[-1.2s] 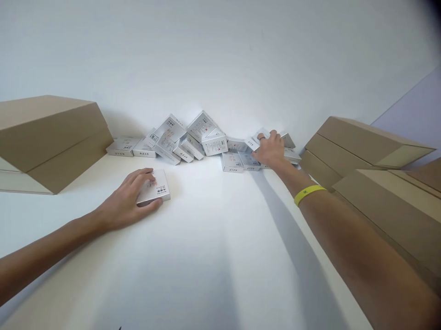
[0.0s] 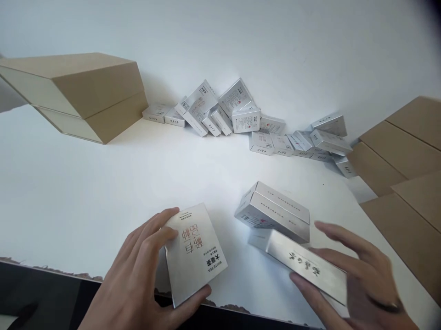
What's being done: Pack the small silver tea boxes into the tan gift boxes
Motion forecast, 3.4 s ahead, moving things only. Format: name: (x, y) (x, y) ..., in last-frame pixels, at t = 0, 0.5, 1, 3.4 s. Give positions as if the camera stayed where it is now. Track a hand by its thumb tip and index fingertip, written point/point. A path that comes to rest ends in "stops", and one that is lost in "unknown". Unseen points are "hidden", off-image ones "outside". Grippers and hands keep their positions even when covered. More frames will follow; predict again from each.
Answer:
small silver tea box: (194, 251) (197, 269) (173, 244) (195, 313)
small silver tea box: (300, 264) (250, 265) (194, 266) (192, 304)
small silver tea box: (270, 218) (270, 218) (270, 218) (207, 212)
left hand: (196, 274)/(176, 237) (197, 291)/(173, 241) (176, 290)/(159, 233) (197, 311)/(195, 264)

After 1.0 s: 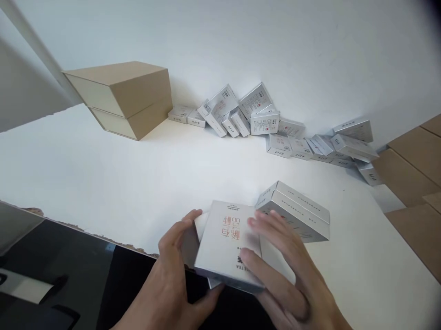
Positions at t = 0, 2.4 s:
small silver tea box: (203, 229) (233, 280)
small silver tea box: (231, 243) (229, 273)
small silver tea box: (289, 216) (228, 206)
left hand: (205, 269)/(193, 217) (230, 281)/(233, 241)
right hand: (268, 265)/(248, 257) (302, 268)/(309, 239)

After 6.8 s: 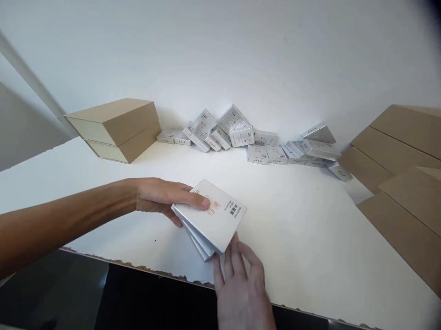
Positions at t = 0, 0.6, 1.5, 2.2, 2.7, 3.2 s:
small silver tea box: (198, 247) (214, 223) (217, 222) (215, 221) (214, 187) (154, 172)
small silver tea box: (202, 242) (209, 205) (218, 204) (215, 202) (212, 175) (153, 157)
small silver tea box: (205, 236) (213, 191) (218, 191) (215, 190) (210, 168) (157, 146)
small silver tea box: (212, 213) (215, 178) (219, 181) (215, 180) (209, 164) (161, 138)
left hand: (212, 205)/(212, 211) (200, 245)/(196, 176) (206, 240)/(206, 173) (202, 247)/(204, 173) (208, 208)/(194, 163) (167, 155)/(162, 164)
right hand: (250, 258)/(236, 237) (220, 246)/(242, 182) (220, 242)/(221, 179) (221, 246)/(213, 195) (213, 208)/(224, 158) (154, 142)/(158, 152)

